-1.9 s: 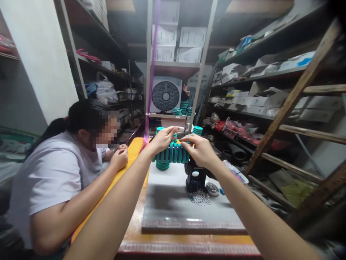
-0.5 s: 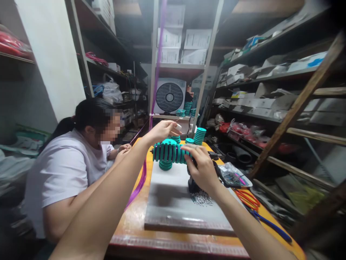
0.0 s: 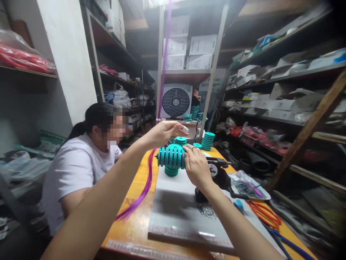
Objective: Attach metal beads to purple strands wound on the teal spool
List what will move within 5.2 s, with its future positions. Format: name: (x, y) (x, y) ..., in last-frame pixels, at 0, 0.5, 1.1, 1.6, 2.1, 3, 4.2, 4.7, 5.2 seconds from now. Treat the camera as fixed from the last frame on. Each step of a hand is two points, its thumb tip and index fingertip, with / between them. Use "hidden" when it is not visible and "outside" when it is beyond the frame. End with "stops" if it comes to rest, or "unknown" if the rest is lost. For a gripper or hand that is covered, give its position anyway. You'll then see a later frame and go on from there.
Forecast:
left hand: (187, 125)/(187, 132) (183, 133)/(185, 139) (178, 134)/(181, 139) (181, 138)/(184, 142) (178, 136)/(183, 135) (178, 138)/(183, 138) (173, 135)/(181, 131) (174, 134)/(180, 130) (173, 135)/(180, 134)
right hand: (185, 154)/(183, 147) (183, 139)/(183, 134) (187, 145)/(182, 136) (179, 141)/(181, 141) (174, 146)/(174, 147) (175, 167)/(176, 171) (171, 146)/(171, 145) (177, 147)/(179, 151) (166, 181)/(164, 183)

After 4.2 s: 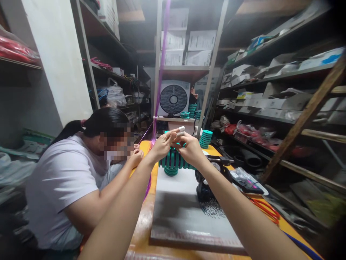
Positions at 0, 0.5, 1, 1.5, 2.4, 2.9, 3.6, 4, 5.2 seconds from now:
left hand: (178, 133)/(184, 129) (178, 132)/(184, 128) (177, 133)/(183, 132) (174, 130)/(181, 129) (171, 142)/(169, 145) (168, 141)/(167, 145) (165, 137)/(165, 139) (168, 138)/(167, 138) (163, 143)/(163, 143)
right hand: (174, 144)/(174, 144) (183, 146)/(184, 150) (169, 181)/(167, 184) (172, 144)/(170, 142) (167, 139)/(167, 139) (171, 152)/(171, 157) (172, 145)/(168, 144) (165, 143)/(163, 143) (166, 147)/(163, 139)

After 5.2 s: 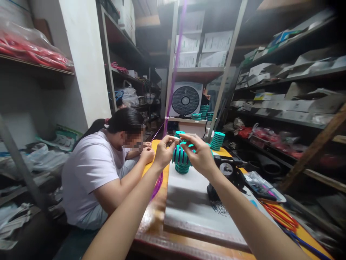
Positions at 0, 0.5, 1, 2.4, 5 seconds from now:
teal spool stack wound with purple strands: (185, 154) (185, 154) (192, 155) (195, 154) (193, 159)
left hand: (178, 141)/(178, 141) (176, 147)/(177, 140) (176, 147)/(180, 146) (179, 143)/(175, 140) (182, 204)/(181, 197)
right hand: (182, 144)/(179, 137) (179, 141)/(177, 142) (173, 162)/(172, 168) (265, 197)/(257, 197) unknown

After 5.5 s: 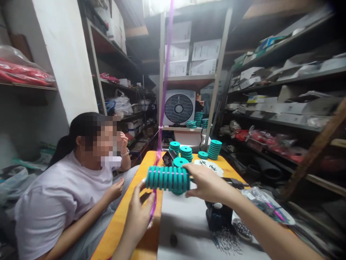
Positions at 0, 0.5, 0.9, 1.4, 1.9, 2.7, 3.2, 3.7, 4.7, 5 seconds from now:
teal spool stack wound with purple strands: (168, 179) (156, 127) (209, 131) (203, 142) (204, 145) stops
empty teal spool stack: (180, 165) (180, 165) (180, 165) (180, 165) (180, 165) (180, 165) (180, 165) (180, 165) (178, 176) (179, 150)
right hand: (187, 194)/(180, 170) (176, 145)/(177, 121) (203, 141)/(211, 135) (202, 150)/(207, 147) (203, 152)/(208, 149) (192, 154)/(193, 151) (193, 154)/(193, 152) (198, 158)/(197, 158) (181, 192)/(173, 173) (183, 166)/(176, 152)

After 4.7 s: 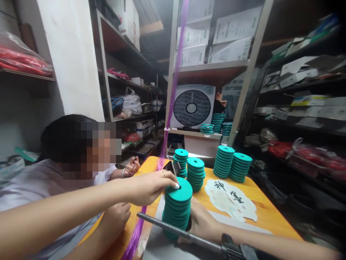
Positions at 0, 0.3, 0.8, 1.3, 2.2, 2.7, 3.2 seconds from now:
empty teal spool stack: (177, 207) (181, 168) (107, 185) (112, 193) (178, 230) stops
left hand: (167, 187)/(182, 191) (167, 156)/(181, 150) (59, 188)/(62, 161) (86, 195)/(92, 183) (126, 245)/(130, 215) (133, 249)/(141, 211) outside/(135, 249)
right hand: (178, 238)/(171, 199) (183, 199)/(175, 170) (108, 244)/(123, 184) (98, 245)/(134, 209) outside/(184, 192) unknown

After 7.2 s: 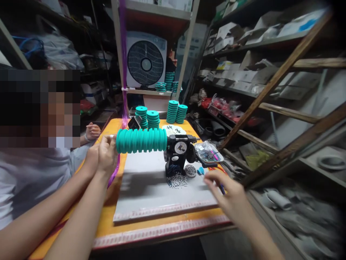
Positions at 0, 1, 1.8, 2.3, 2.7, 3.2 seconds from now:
empty teal spool stack: (142, 141) (140, 141) (131, 142) (131, 142) (134, 142) (144, 141)
small grey flat tool: hidden hidden (120, 131) (116, 134) (163, 160) (203, 182)
right hand: (207, 181)/(206, 178) (183, 174)/(179, 168) (112, 138)/(116, 129) (115, 138)/(113, 134) (118, 144)/(109, 137) (192, 192)/(193, 187)

